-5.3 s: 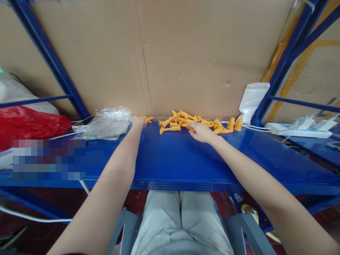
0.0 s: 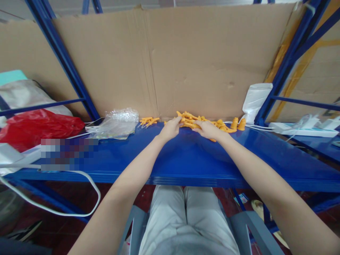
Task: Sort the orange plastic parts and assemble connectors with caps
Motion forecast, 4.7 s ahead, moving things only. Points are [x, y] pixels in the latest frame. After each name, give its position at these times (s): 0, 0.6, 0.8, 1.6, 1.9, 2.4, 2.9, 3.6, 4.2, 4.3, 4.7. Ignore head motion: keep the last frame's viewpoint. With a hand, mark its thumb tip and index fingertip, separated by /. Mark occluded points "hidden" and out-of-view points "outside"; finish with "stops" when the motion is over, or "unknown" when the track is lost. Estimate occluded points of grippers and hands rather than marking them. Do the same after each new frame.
right hand: [192, 129]/[191, 126] [194, 123]/[193, 122] [194, 121]/[193, 119] [192, 134]/[197, 138] [193, 132]/[198, 135] [198, 136]/[200, 140] [198, 128]/[200, 130] [202, 125]/[202, 125] [196, 128]/[197, 125] [193, 130]/[192, 125] [196, 125]/[195, 124]

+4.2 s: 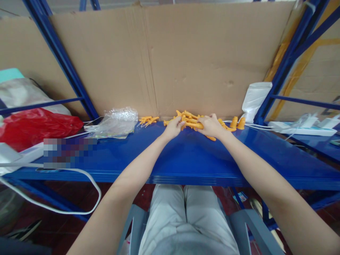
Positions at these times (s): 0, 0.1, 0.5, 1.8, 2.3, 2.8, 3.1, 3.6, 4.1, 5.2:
orange T-handle corkscrew: [185, 123] [184, 123] [183, 123] [174, 119] [175, 118] [178, 119] [180, 117] [183, 119] [188, 129] hidden
orange plastic cap: [198, 125] [196, 126] [195, 126] [242, 121] stops
left hand: [185, 121]/[184, 124] [182, 122]/[183, 123] [181, 120]/[182, 122] [175, 117]/[171, 119] [177, 119]/[174, 119] [181, 121]/[178, 119] [183, 117]/[180, 119] [183, 113]/[181, 117] [192, 132]/[189, 133] [149, 121]/[151, 121]
right hand: [196, 127]/[196, 124] [192, 129]/[191, 124] [196, 124]/[194, 123] [236, 124]/[245, 122] [240, 127]/[246, 125] unknown

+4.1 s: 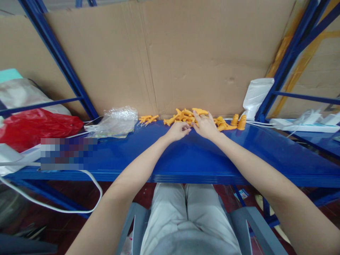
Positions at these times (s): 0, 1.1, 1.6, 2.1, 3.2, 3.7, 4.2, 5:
orange T-handle corkscrew: [188, 127] hidden [138, 123] [140, 122] [146, 119] stops
left hand: [192, 130]/[189, 132] [149, 120]/[151, 119] [149, 121]/[149, 120] unknown
right hand: [193, 122]/[193, 110] [194, 124]/[191, 116] [194, 125]/[190, 119] [194, 125]/[191, 119] [200, 127]/[199, 120] [196, 131]/[195, 123] [195, 129]/[194, 127] [196, 128]/[189, 126]

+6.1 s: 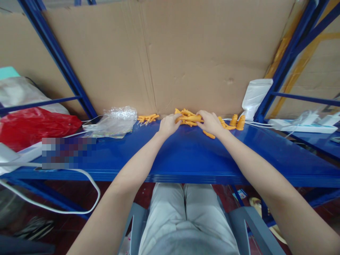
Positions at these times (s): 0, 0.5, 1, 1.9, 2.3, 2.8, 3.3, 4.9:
orange plastic cap: [195, 118] [195, 121] [195, 121] [195, 122] [196, 122] [197, 121] [202, 120] hidden

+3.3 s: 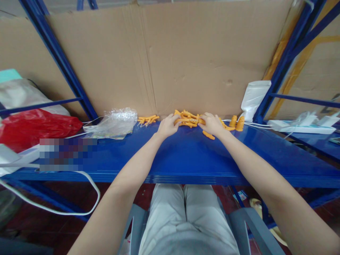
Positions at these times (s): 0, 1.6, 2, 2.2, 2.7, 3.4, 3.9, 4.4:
orange plastic cap: [201, 121] hidden [233, 124] [233, 124] [233, 123] [239, 126] stops
left hand: [179, 121]/[180, 119] [179, 124]/[180, 121] [179, 124]/[181, 121] [179, 124]/[181, 121] [179, 123]/[181, 121] [180, 126]/[182, 123] [179, 122]/[187, 116] [183, 122]/[186, 118]

